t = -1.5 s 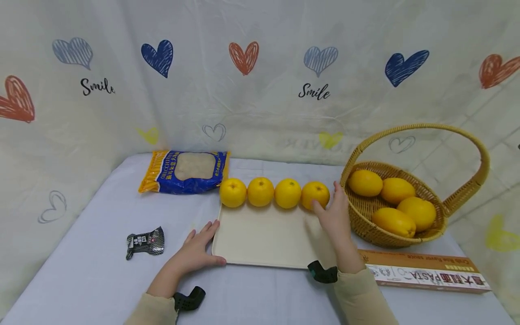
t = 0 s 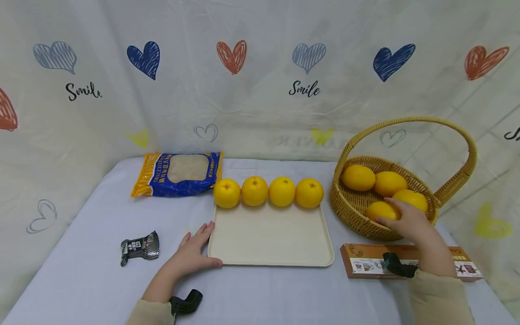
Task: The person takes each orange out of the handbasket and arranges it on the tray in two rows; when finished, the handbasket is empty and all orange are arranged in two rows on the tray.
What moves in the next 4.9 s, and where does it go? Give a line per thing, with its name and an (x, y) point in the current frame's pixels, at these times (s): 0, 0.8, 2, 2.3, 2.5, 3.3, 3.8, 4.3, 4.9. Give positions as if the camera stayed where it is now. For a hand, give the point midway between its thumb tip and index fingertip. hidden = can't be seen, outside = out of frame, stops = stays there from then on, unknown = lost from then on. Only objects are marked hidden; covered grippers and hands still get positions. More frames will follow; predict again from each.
orange: (383, 213) (381, 212) (386, 204) (391, 192) (379, 187) (317, 190) (289, 187) (266, 189) (247, 198)
right hand: (387, 208) (388, 207) (399, 199) (406, 189) (392, 186) (327, 187) (304, 184) (278, 186) (256, 193)

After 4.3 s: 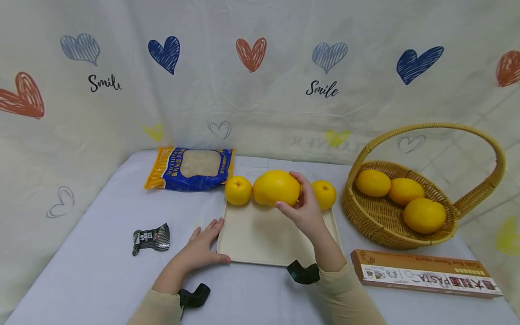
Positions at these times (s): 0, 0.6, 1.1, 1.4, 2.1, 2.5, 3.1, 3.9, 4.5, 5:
orange: (279, 189) (259, 197) (247, 206) (246, 209) (238, 213) stops
right hand: (290, 187) (268, 193) (256, 202) (251, 206) (246, 210) (245, 211) (246, 212) (286, 195) (399, 189) (423, 195)

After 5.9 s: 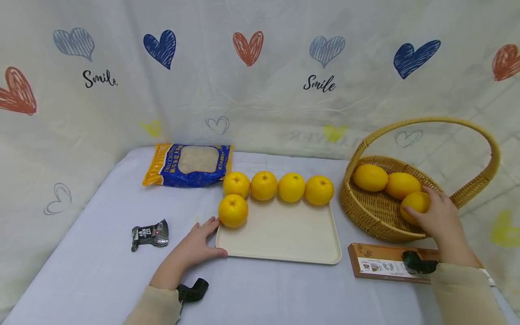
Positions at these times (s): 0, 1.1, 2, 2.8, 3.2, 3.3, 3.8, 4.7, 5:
orange: (417, 207) (416, 207) (417, 191) (388, 182) (361, 184) (355, 185) (306, 197) (275, 202) (273, 204)
right hand: (423, 195) (423, 198) (427, 185) (396, 180) (367, 184) (360, 185) (312, 197) (282, 203) (281, 204)

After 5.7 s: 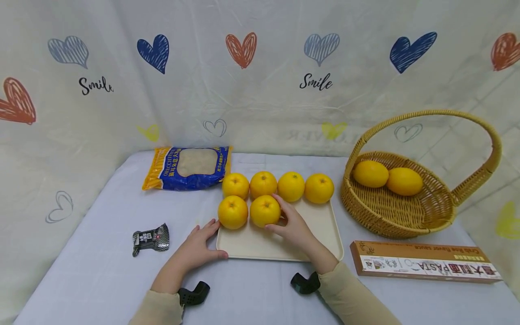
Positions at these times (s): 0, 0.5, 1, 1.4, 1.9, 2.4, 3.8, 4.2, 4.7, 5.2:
right hand: (274, 210) (274, 211) (275, 211) (273, 212) (277, 209) (276, 209) (390, 168) (384, 170) (380, 176) (380, 176)

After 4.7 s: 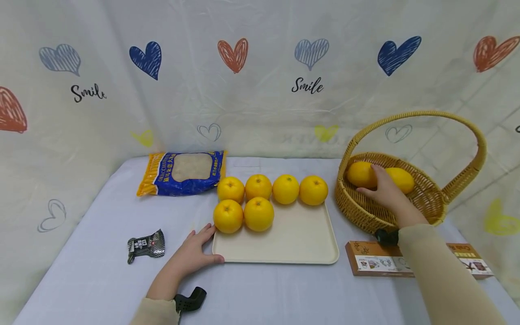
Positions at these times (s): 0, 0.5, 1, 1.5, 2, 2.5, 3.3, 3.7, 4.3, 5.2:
orange: (363, 175) (362, 179) (362, 181) (362, 182) (365, 177) (369, 177) (318, 187) (309, 192) (302, 205) (290, 214)
right hand: (372, 176) (372, 176) (374, 180) (373, 181) (375, 175) (379, 176) (329, 183) (318, 189) (308, 201) (296, 212)

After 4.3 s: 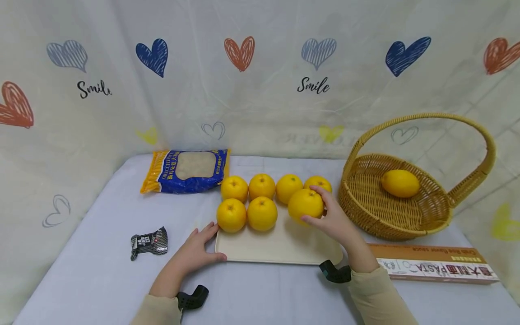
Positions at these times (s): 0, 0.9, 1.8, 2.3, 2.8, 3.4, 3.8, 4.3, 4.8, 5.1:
orange: (306, 206) (294, 215) stops
right hand: (312, 202) (300, 212) (306, 205) (346, 190) (408, 177) (405, 178) (405, 180) stops

